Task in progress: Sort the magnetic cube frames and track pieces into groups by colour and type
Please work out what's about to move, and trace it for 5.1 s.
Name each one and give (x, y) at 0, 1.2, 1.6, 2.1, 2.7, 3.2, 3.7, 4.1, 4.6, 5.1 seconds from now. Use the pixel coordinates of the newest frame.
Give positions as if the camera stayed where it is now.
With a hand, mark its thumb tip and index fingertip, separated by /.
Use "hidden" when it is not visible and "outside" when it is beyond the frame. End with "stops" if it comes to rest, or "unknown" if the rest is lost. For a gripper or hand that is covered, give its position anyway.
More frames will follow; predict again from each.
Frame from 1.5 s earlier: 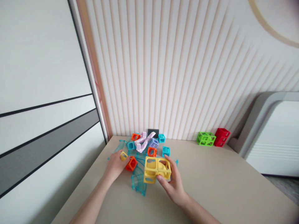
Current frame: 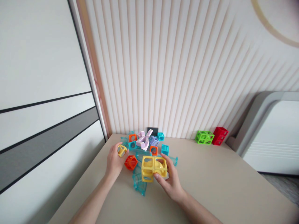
yellow three-cube magnetic block: (153, 167) (152, 169) (152, 169) (152, 169) (159, 157) (159, 156) (157, 157) (153, 156) (145, 150) (144, 150)
single yellow magnetic cube: (122, 151) (123, 151) (123, 150) (123, 149) (132, 156) (143, 178) (145, 183) (145, 182) (140, 174) (145, 173)
translucent teal straight track: (125, 141) (125, 141) (124, 141) (121, 141) (117, 147) stops
left hand: (126, 149)/(122, 143) (130, 149)/(124, 146) (124, 146)/(122, 144) (120, 146)/(122, 145) (132, 157)/(132, 148) (145, 176)/(149, 166) (149, 181)/(153, 171) (149, 180)/(152, 171) (142, 170)/(144, 161) (143, 169)/(146, 160)
right hand: (156, 174)/(161, 155) (155, 174)/(159, 156) (155, 173)/(159, 156) (155, 173)/(159, 156) (163, 159)/(168, 148) (163, 158)/(167, 150) (161, 160)/(164, 149) (160, 162)/(156, 154) (153, 172)/(150, 158) (149, 176)/(150, 163)

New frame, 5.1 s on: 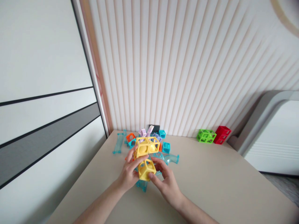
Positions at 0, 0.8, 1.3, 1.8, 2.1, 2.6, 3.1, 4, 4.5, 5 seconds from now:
single yellow magnetic cube: (147, 170) (149, 167) (151, 170) (152, 169) (154, 169) (153, 166) (153, 167) (151, 164) (149, 161) (153, 163)
left hand: (144, 166)/(147, 157) (144, 164)/(143, 151) (147, 171)/(145, 155) (147, 173)/(145, 156) (148, 174)/(145, 157) (147, 170)/(145, 157) (146, 171)/(144, 156) (147, 169)/(144, 156) (146, 165)/(143, 154) (147, 167)/(145, 155)
right hand: (150, 173)/(151, 160) (156, 169)/(152, 157) (158, 169)/(155, 157) (158, 164)/(160, 158) (157, 164)/(160, 156) (158, 163)/(160, 153) (157, 162)/(160, 153) (156, 162)/(158, 152) (156, 165)/(156, 152) (158, 164)/(159, 151)

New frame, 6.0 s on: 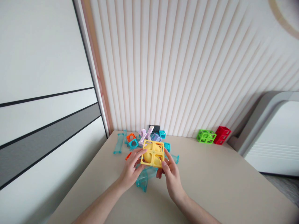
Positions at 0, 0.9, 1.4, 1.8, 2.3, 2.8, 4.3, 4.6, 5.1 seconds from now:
yellow three-cube magnetic block: (151, 151) (147, 145) (147, 146) (148, 146) (150, 151) (145, 145) (145, 156) stops
single yellow magnetic cube: (158, 161) (154, 164) (154, 166) (157, 163) (157, 160) (152, 152) (152, 167) stops
left hand: (145, 163)/(146, 151) (143, 157)/(141, 147) (143, 158)/(142, 148) (143, 158)/(142, 148) (145, 162)/(144, 150) (141, 158)/(140, 149) (147, 166)/(144, 150) (146, 167)/(143, 152) (144, 162)/(144, 149)
right hand: (164, 159)/(164, 148) (156, 170)/(158, 154) (158, 173)/(158, 160) (161, 170)/(155, 165) (162, 167)/(156, 164) (163, 165)/(161, 153) (156, 167)/(156, 153) (155, 169)/(154, 155) (156, 165)/(153, 153)

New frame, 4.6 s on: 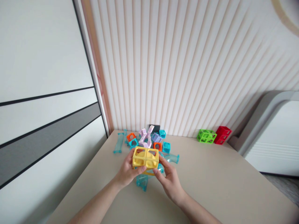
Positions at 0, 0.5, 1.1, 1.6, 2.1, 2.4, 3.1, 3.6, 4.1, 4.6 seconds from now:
yellow three-cube magnetic block: (145, 157) (145, 156) (149, 156) (146, 157) (145, 157) (145, 157) (145, 156) (145, 157) (147, 151) (152, 156)
single yellow magnetic cube: (151, 169) (151, 168) (156, 167) (151, 169) (151, 170) (151, 170) (152, 169) (152, 169) (154, 158) (158, 160)
left hand: (146, 167)/(143, 152) (144, 161)/(144, 148) (143, 157)/(147, 148) (147, 163)/(144, 149) (148, 163)/(144, 150) (147, 162)/(144, 151) (148, 164)/(144, 152) (147, 163)/(144, 150) (144, 159)/(142, 146) (144, 174)/(146, 149)
right hand: (154, 169)/(154, 154) (155, 164)/(153, 153) (161, 159)/(155, 153) (155, 166)/(153, 156) (154, 165)/(152, 156) (154, 165)/(151, 157) (155, 166)/(153, 154) (156, 165)/(153, 155) (155, 166)/(161, 149) (149, 172)/(165, 150)

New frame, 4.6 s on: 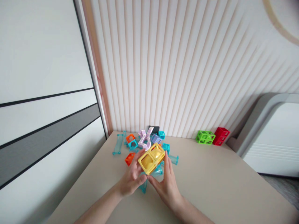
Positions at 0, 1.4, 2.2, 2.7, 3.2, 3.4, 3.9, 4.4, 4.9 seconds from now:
yellow three-cube magnetic block: (151, 157) (143, 168) (145, 174) (146, 172) (150, 155) (149, 154) (149, 156) stops
single yellow magnetic cube: (157, 161) (148, 178) (150, 189) (156, 180) (156, 165) (155, 165) (156, 166) stops
left hand: (143, 175)/(146, 150) (135, 165)/(148, 165) (138, 163)/(152, 173) (136, 155)/(154, 167) (143, 156)/(148, 151) (142, 154)/(146, 151) (147, 160)/(146, 154) (151, 165)/(147, 156) (151, 168)/(144, 148)
right hand: (149, 173)/(165, 151) (149, 184)/(157, 158) (163, 166)/(155, 157) (161, 165)/(154, 163) (161, 158)/(157, 156) (160, 157)/(155, 157) (160, 157)/(154, 158) (159, 161)/(153, 162) (160, 159)/(154, 159)

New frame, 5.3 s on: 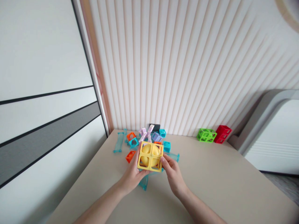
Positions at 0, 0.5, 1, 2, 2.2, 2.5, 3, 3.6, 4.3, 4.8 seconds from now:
yellow three-cube magnetic block: (149, 154) (152, 156) (155, 160) (155, 161) (155, 161) (154, 160) (155, 161) (155, 161) (151, 156) (157, 154)
single yellow magnetic cube: (156, 164) (158, 168) (161, 172) (161, 173) (161, 173) (160, 172) (160, 172) (160, 172) (158, 164) (161, 161)
left hand: (152, 169)/(143, 144) (152, 171)/(145, 149) (154, 175)/(148, 153) (155, 177)/(149, 154) (155, 176)/(149, 154) (154, 174)/(149, 154) (154, 174)/(148, 154) (154, 176)/(148, 154) (150, 167)/(144, 150) (147, 168)/(151, 156)
right hand: (161, 157)/(154, 155) (164, 158)/(156, 157) (160, 163)/(158, 153) (157, 162)/(158, 153) (157, 163)/(158, 154) (157, 161)/(157, 154) (157, 163)/(158, 154) (157, 164)/(158, 153) (151, 168)/(157, 149) (150, 169)/(167, 147)

